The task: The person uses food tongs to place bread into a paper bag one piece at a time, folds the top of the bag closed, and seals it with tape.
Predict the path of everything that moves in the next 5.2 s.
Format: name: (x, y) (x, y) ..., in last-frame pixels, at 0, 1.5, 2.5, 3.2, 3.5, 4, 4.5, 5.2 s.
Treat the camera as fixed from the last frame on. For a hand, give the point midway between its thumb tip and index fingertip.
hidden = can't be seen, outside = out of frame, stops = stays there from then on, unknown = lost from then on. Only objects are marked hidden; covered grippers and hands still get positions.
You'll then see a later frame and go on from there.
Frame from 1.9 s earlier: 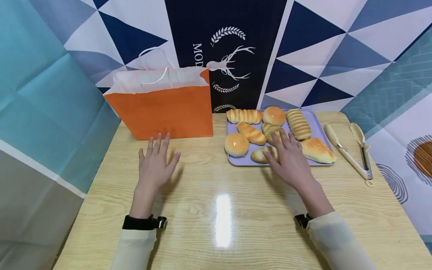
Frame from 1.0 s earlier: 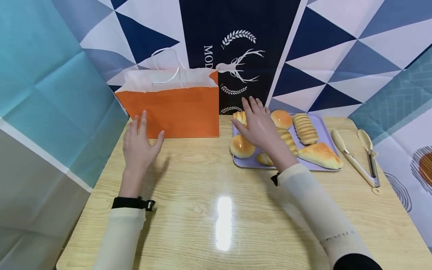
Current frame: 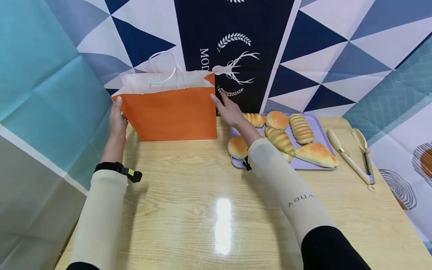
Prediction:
orange paper bag: (170, 108) (171, 118) (173, 141) (175, 146) stops
left hand: (128, 97) (125, 111) (127, 140) (127, 146) (109, 132) (125, 130) (127, 128) (125, 131)
right hand: (224, 92) (220, 108) (230, 137) (236, 143) (250, 138) (311, 134) (355, 140) (370, 160)

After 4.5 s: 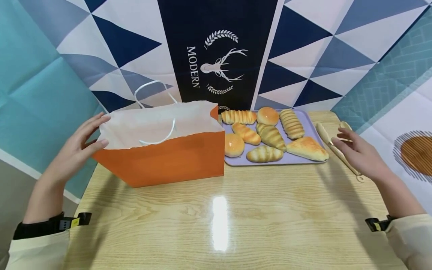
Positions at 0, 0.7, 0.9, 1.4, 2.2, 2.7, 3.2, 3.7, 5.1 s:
cream and metal food tongs: (339, 146) (342, 148) (341, 148) (341, 147) (340, 144) (345, 145) (353, 141) (334, 147) (328, 155)
right hand: (344, 133) (358, 152) (357, 154) (358, 152) (360, 154) (366, 153) (370, 150) (353, 150) (347, 157)

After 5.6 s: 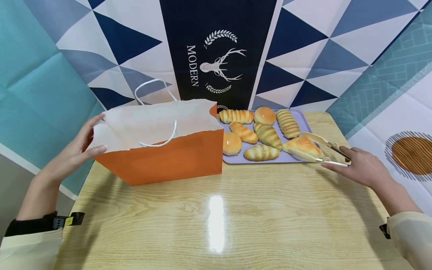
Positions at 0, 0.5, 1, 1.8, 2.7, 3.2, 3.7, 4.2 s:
cream and metal food tongs: (323, 152) (322, 152) (322, 153) (324, 152) (326, 135) (309, 120) (288, 105) (267, 98)
triangular golden bread: (302, 147) (302, 147) (302, 146) (303, 146) (301, 128) (279, 113) (259, 99) (235, 94)
right hand: (341, 156) (340, 156) (340, 158) (342, 158) (346, 139) (324, 123) (307, 112) (284, 104)

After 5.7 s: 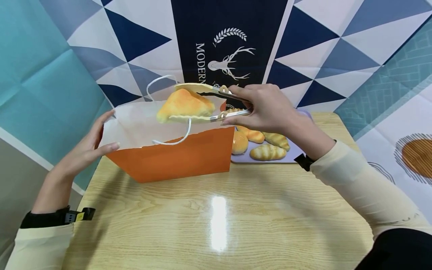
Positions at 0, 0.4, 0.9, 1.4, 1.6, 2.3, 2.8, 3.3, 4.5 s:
cream and metal food tongs: (212, 103) (212, 109) (213, 112) (224, 108) (237, 106) (282, 113) (286, 133) (278, 144) (260, 144)
right hand: (232, 107) (230, 111) (230, 113) (242, 110) (253, 112) (300, 125) (304, 139) (293, 148) (274, 146)

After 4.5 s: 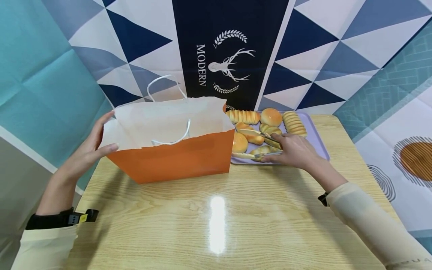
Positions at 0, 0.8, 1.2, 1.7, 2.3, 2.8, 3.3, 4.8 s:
cream and metal food tongs: (259, 146) (256, 146) (258, 143) (270, 126) (279, 103) (263, 97) (238, 103) (262, 105)
round golden bun: (240, 143) (240, 143) (240, 141) (246, 120) (245, 97) (223, 93) (199, 102) (201, 133)
right hand: (274, 148) (271, 147) (274, 145) (289, 130) (297, 112) (283, 106) (257, 108) (278, 114)

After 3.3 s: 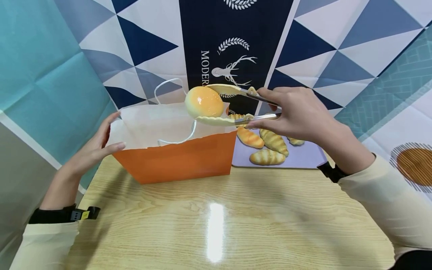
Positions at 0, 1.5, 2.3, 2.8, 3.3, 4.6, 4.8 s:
cream and metal food tongs: (242, 106) (263, 108) (285, 135) (289, 152) (291, 159) (290, 152) (290, 143)
round golden bun: (204, 104) (204, 134) stops
pale striped oval bread roll: (267, 157) (267, 157) (267, 157) (267, 157) (267, 157) (271, 149) (269, 140)
right hand: (259, 110) (279, 116) (304, 140) (306, 157) (305, 166) (306, 155) (307, 146)

